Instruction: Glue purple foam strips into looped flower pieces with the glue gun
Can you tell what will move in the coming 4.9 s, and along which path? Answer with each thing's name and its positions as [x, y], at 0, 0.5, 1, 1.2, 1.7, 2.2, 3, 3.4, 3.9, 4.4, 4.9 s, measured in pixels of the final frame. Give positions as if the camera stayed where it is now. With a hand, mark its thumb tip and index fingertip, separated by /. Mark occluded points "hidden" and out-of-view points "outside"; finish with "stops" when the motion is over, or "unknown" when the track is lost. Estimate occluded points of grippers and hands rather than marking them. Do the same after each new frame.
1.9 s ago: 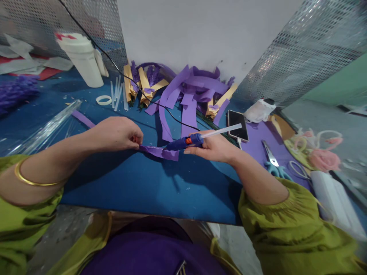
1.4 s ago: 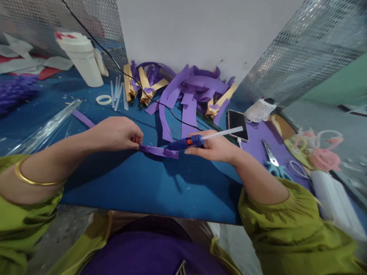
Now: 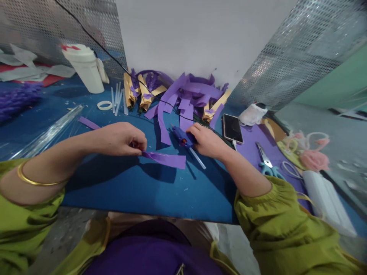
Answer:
long purple foam strip: [154, 157] [163, 131] [163, 134] [164, 139] [167, 138] [165, 140] [169, 143] [164, 146] [168, 146] stops
blue hot glue gun: [182, 137] [176, 133] stops
left hand: [142, 152]/[142, 156] [148, 133]/[149, 135] [159, 144]/[159, 138] [164, 146]/[165, 147] [165, 144]/[165, 149] [167, 147]/[167, 144] [166, 146]/[165, 148] [169, 153]/[168, 145] [164, 148]/[169, 148] stops
right hand: [193, 141]/[186, 135] [197, 131]/[190, 116] [184, 136]/[180, 133] [181, 139]/[178, 137] [181, 134]/[184, 139] [180, 137]/[184, 141] [178, 139]/[185, 144] [176, 143]/[183, 148] [173, 146]/[178, 150] [173, 146]/[176, 149] [172, 149]/[174, 151]

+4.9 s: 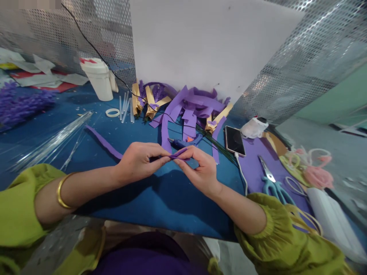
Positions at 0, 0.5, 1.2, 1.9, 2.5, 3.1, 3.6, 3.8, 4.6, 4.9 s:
long purple foam strip: [173, 157] [170, 146] [172, 149] [170, 149] [169, 147] [172, 153] [173, 154] [174, 153] [146, 154] [171, 154]
left hand: [170, 159]/[173, 158] [166, 151]/[167, 149] [168, 153]/[169, 150] [169, 155]/[168, 149] [164, 148]/[165, 146] [167, 154]/[168, 155] [169, 155]/[168, 156] [170, 158]/[171, 154] [144, 116]/[139, 140] [171, 157]/[168, 154]
right hand: [176, 159]/[179, 162] [198, 142]/[199, 145] [191, 148]/[197, 152] [193, 146]/[198, 151] [192, 147]/[198, 148] [183, 152]/[189, 155] [183, 153]/[190, 158] [183, 154]/[189, 159] stops

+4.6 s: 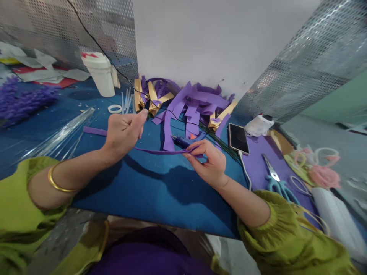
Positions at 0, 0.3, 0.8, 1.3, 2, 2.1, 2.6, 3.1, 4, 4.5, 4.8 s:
long purple foam strip: [149, 151] [174, 152] [178, 153] [176, 154] [170, 156] [170, 159] [168, 163] [169, 164] [165, 162] stops
blue hot glue gun: [183, 143] [183, 143] [183, 143] [183, 143] [183, 143] [183, 143] [187, 144] [189, 145] [194, 154] stops
left hand: [147, 112]/[142, 137] [174, 155]/[171, 151] [174, 152]/[175, 153] [173, 156]/[173, 158] [165, 156]/[167, 159] [164, 158]/[166, 161] [162, 162]/[162, 160] [163, 163]/[161, 162] [159, 160]/[157, 160] stops
right hand: [185, 153]/[192, 158] [185, 153]/[191, 157] [182, 157]/[187, 161] [180, 159]/[182, 160] [178, 158]/[180, 161] [177, 161]/[178, 163] [202, 143]/[188, 137] [200, 147]/[193, 141] [192, 165]/[199, 161] [189, 165]/[198, 162] [190, 164]/[196, 160]

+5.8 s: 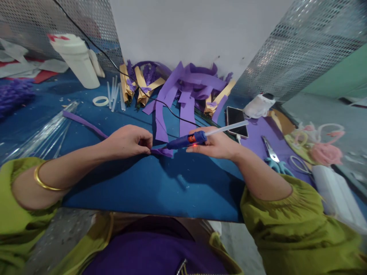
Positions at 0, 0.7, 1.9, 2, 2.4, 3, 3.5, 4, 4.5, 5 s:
blue hot glue gun: [188, 141] [188, 140] [193, 135] [195, 133] [184, 141] [181, 145] [183, 143] [181, 144] [181, 144] [187, 140]
right hand: [185, 152]/[193, 148] [185, 151]/[196, 147] [190, 146]/[195, 142] [191, 144]/[196, 140] [181, 153]/[192, 149] [178, 154]/[191, 149] [181, 152]/[195, 148] [180, 153]/[193, 149] [179, 153]/[193, 149] [185, 149]/[198, 146]

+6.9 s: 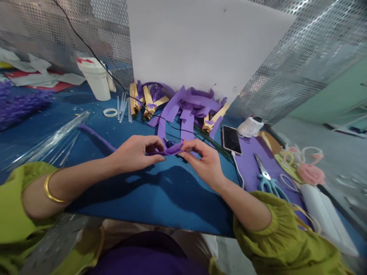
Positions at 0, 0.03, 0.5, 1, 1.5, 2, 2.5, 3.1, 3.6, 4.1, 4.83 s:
long purple foam strip: [169, 151] [170, 152] [170, 153] [173, 153] [172, 154] [113, 154] [113, 154] [114, 154] [114, 155] [114, 156] [116, 153]
left hand: [164, 158]/[164, 153] [165, 158]/[166, 153] [168, 159]/[163, 166] [169, 155]/[168, 158] [171, 160]/[169, 158] stops
right hand: [180, 152]/[182, 153] [179, 153]/[182, 153] [179, 151]/[183, 155] [177, 151]/[184, 155] [175, 155]/[181, 158] [176, 156]/[177, 159] [174, 159]/[177, 159] [174, 159]/[176, 162] [174, 159]/[172, 159] [175, 159]/[173, 162] [172, 159]/[171, 160]

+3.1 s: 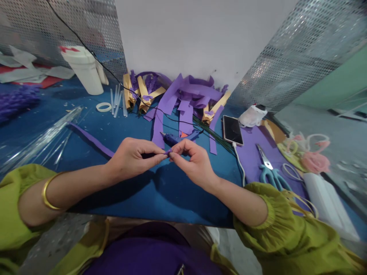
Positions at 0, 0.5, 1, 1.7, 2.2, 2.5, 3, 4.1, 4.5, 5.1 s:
long purple foam strip: [107, 151] [107, 152] [107, 153] [110, 149] [113, 145] [125, 128] [125, 133] [120, 138] [122, 139] [124, 140]
left hand: [165, 156]/[166, 158] [164, 155]/[167, 156] [164, 156]/[166, 155] [164, 155]/[166, 155] [166, 147]/[169, 147] [175, 131]/[176, 132] [173, 137]/[174, 137] [174, 137]/[175, 140] [174, 136]/[172, 140] [174, 136]/[172, 141]
right hand: [171, 153]/[174, 156] [171, 154]/[169, 154] [172, 154]/[170, 156] [169, 153]/[168, 154] [172, 147]/[170, 148] [180, 131]/[178, 131] [177, 134]/[176, 138] [181, 134]/[180, 138] [185, 132]/[185, 138] [180, 132]/[178, 132]

